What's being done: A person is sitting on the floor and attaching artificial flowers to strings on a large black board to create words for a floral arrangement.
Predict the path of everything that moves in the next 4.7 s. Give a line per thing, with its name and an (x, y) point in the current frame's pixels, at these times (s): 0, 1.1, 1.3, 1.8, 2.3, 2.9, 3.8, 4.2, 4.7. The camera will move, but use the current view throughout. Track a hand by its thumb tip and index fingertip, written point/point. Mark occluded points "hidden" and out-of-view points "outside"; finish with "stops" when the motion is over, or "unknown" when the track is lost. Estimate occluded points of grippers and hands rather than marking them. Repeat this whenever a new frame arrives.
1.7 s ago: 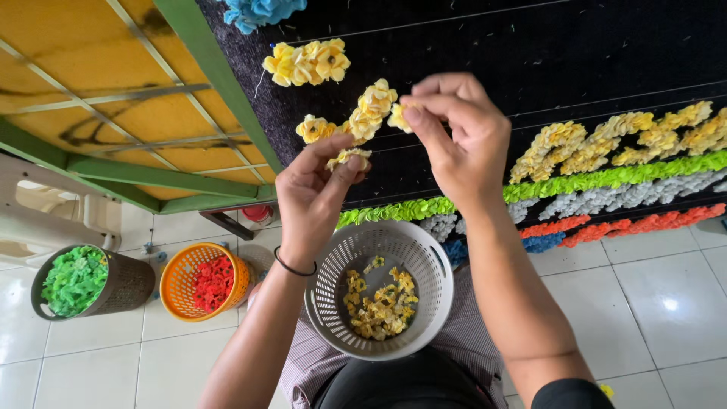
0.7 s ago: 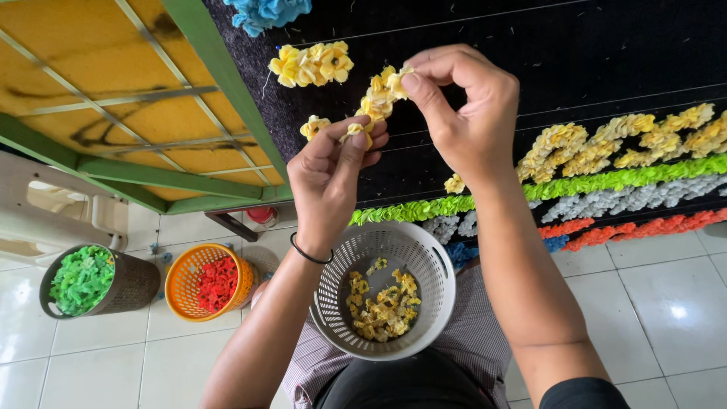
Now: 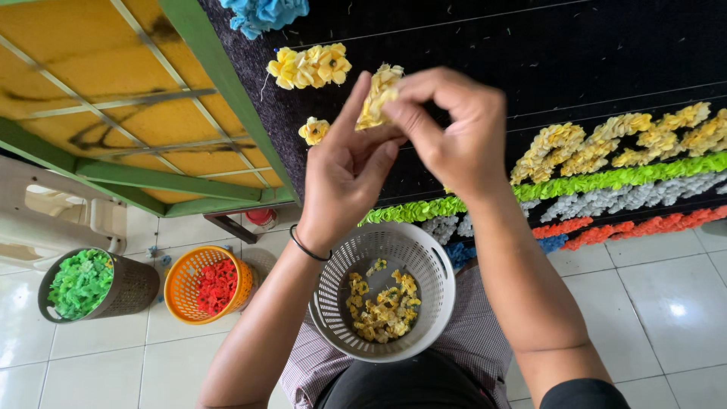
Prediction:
yellow artificial flower: hidden hidden hidden (419, 161) (376, 63) (379, 57) (379, 57) hidden hidden
yellow artificial flower: hidden hidden (462, 195) (368, 186) (351, 142) (365, 113) hidden hidden hidden
left hand: (397, 147)/(360, 76) (452, 192)/(460, 184) (460, 198)/(464, 190) (385, 189)/(380, 178) (357, 144)/(364, 129) (377, 134)/(362, 73) (411, 161)/(415, 159) (460, 196)/(459, 176) (468, 194)/(470, 188)
right hand: (387, 98)/(389, 104) (478, 194)/(487, 199) (486, 197)/(490, 196) (423, 152)/(420, 149) (379, 59)/(378, 66) (371, 109)/(371, 109) (404, 62)/(430, 71) (489, 171)/(500, 161) (506, 175)/(509, 168)

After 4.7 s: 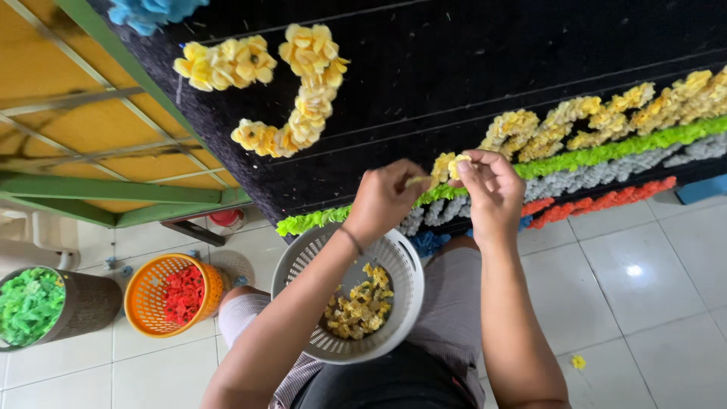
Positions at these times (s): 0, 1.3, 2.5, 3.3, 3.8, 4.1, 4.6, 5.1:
yellow artificial flower: (418, 182) (313, 117) (308, 137) (310, 161) (289, 168) (287, 140) (240, 132) (246, 128)
left hand: (425, 185)/(427, 179) (322, 133)/(314, 82) (307, 144)/(308, 130) (312, 170)/(307, 149) (300, 193)/(283, 155) (318, 217)/(319, 198) (322, 226)/(325, 209) (325, 240)/(330, 225)
right hand: (461, 164)/(464, 157) (318, 127)/(319, 108) (356, 55)/(388, 76) (352, 106)/(353, 107) (284, 166)/(289, 173) (288, 137)/(297, 145) (242, 124)/(253, 137) (430, 170)/(439, 170)

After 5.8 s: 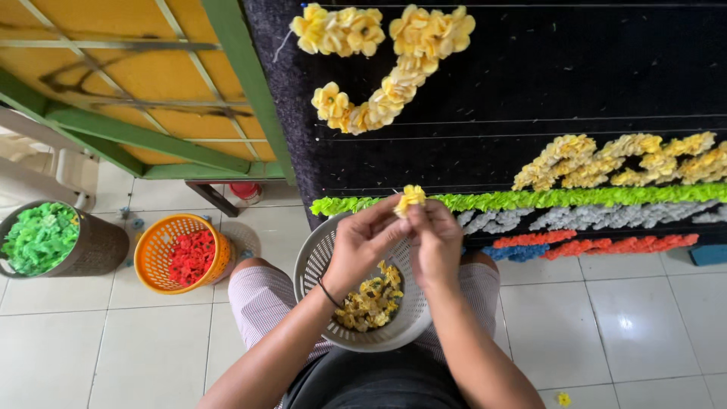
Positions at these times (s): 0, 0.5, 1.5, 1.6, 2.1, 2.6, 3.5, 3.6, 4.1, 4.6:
small bunch of yellow flowers: (410, 200) (346, 212) (326, 182) (325, 182) (327, 171) (346, 162) (353, 154) (352, 148) (367, 93) (371, 83)
left hand: (413, 223)/(409, 197) (335, 218)/(336, 213) (307, 178)/(313, 176) (306, 174)/(312, 174) (329, 173)/(330, 164) (349, 165)/(355, 151) (355, 158)/(360, 147) (352, 153)/(357, 135) (378, 173)/(360, 118) (397, 222)/(401, 199)
right hand: (413, 204)/(413, 205) (374, 183)/(369, 187) (339, 110)/(368, 116) (334, 164)/(339, 135) (378, 142)/(382, 133) (376, 98)/(384, 105) (363, 91)/(375, 103) (364, 79)/(393, 98) (363, 89)/(367, 86) (384, 125)/(416, 137)

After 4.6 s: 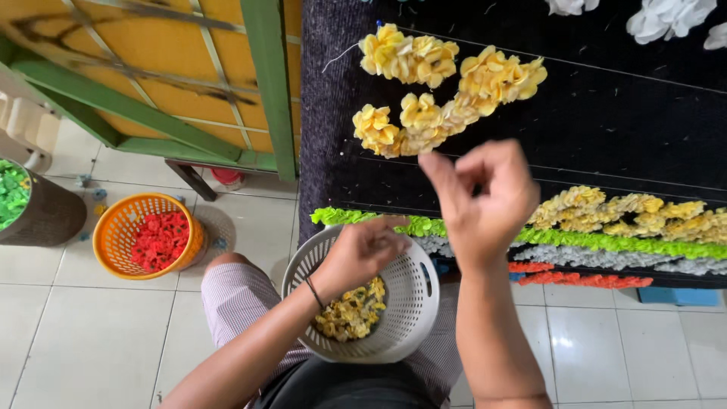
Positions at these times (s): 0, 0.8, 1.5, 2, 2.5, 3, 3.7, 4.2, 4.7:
small bunch of yellow flowers: hidden hidden hidden hidden (584, 203) (459, 227) (382, 192) (384, 168) (387, 155)
yellow artificial flower: hidden hidden hidden hidden hidden hidden (433, 175) (412, 114) (413, 107)
left hand: (408, 248)/(412, 223) (371, 305)/(376, 288) (374, 304)/(375, 287) (376, 303)/(381, 283) (394, 304)/(398, 281) (462, 247)/(459, 210) (398, 196)/(395, 171) (394, 169)/(399, 155) (382, 156)/(396, 128)
right hand: (430, 159)/(458, 175) (389, 273)/(390, 278) (388, 269)/(391, 277) (419, 257)/(416, 259) (592, 208)/(592, 204) (466, 233)/(466, 236) (437, 174)/(434, 171) (424, 106)/(421, 111) (388, 147)/(392, 148)

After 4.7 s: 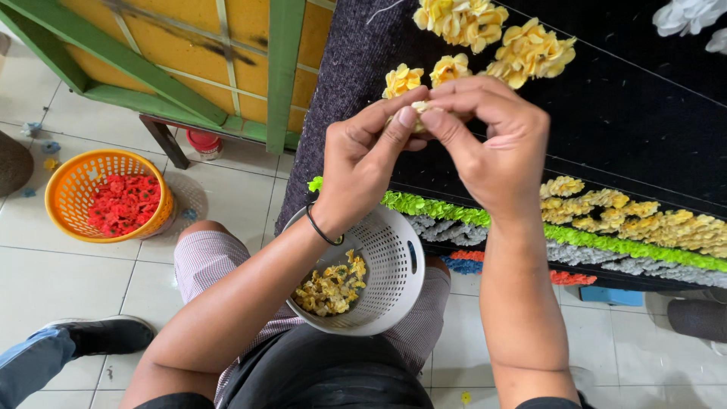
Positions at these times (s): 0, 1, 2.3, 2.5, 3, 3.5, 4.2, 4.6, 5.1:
small bunch of yellow flowers: (416, 116) (407, 104) (441, 60) (438, 44) hidden hidden hidden hidden hidden
small bunch of yellow flowers: hidden hidden hidden hidden hidden hidden (473, 201) (379, 150) (365, 145)
yellow artificial flower: hidden hidden hidden hidden hidden hidden hidden (432, 155) (440, 44)
left hand: (411, 117)/(425, 92) (396, 103)/(411, 80) (420, 146)/(412, 71) (416, 144)/(416, 83) (422, 160)/(432, 130) (397, 199)/(404, 181) (448, 219)/(445, 173) (387, 150)/(394, 137) (375, 146)/(378, 129)
right hand: (421, 106)/(425, 108) (447, 97)/(451, 97) (447, 49)/(448, 59) (436, 27)/(471, 59) (455, 35)/(484, 79) (479, 204)/(484, 203) (479, 201)/(490, 202) (436, 152)/(434, 141) (448, 34)/(450, 32)

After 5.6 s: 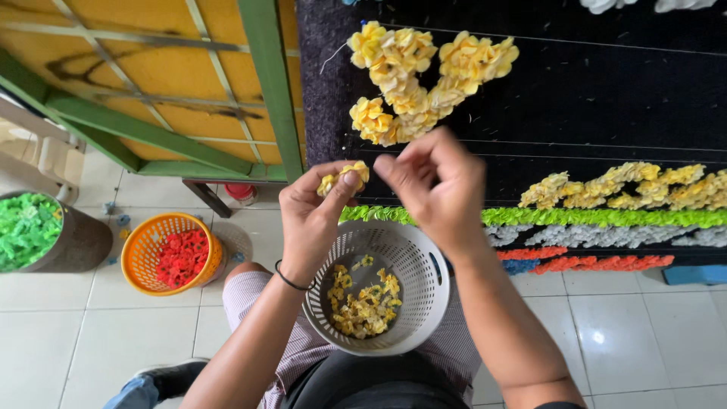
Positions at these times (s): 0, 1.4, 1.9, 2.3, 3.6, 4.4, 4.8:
grey plastic basket: (375, 287) (375, 287) (375, 287) (375, 287) (375, 287) (380, 287) (385, 311)
small bunch of yellow flowers: (344, 177) (348, 150) (352, 168) (322, 178) (354, 235) outside hidden
yellow artificial flower: hidden (380, 278) (393, 247) (382, 134) hidden hidden hidden
left hand: (356, 173)/(356, 162) (385, 130)/(376, 129) (384, 147)/(389, 143) (345, 164)/(349, 160) (380, 235)/(377, 228) outside outside
right hand: (376, 158)/(401, 163) (381, 279)/(375, 279) (395, 250)/(388, 250) (385, 130)/(384, 132) (380, 125)/(408, 153) (438, 299)/(432, 282) (446, 319)/(444, 309)

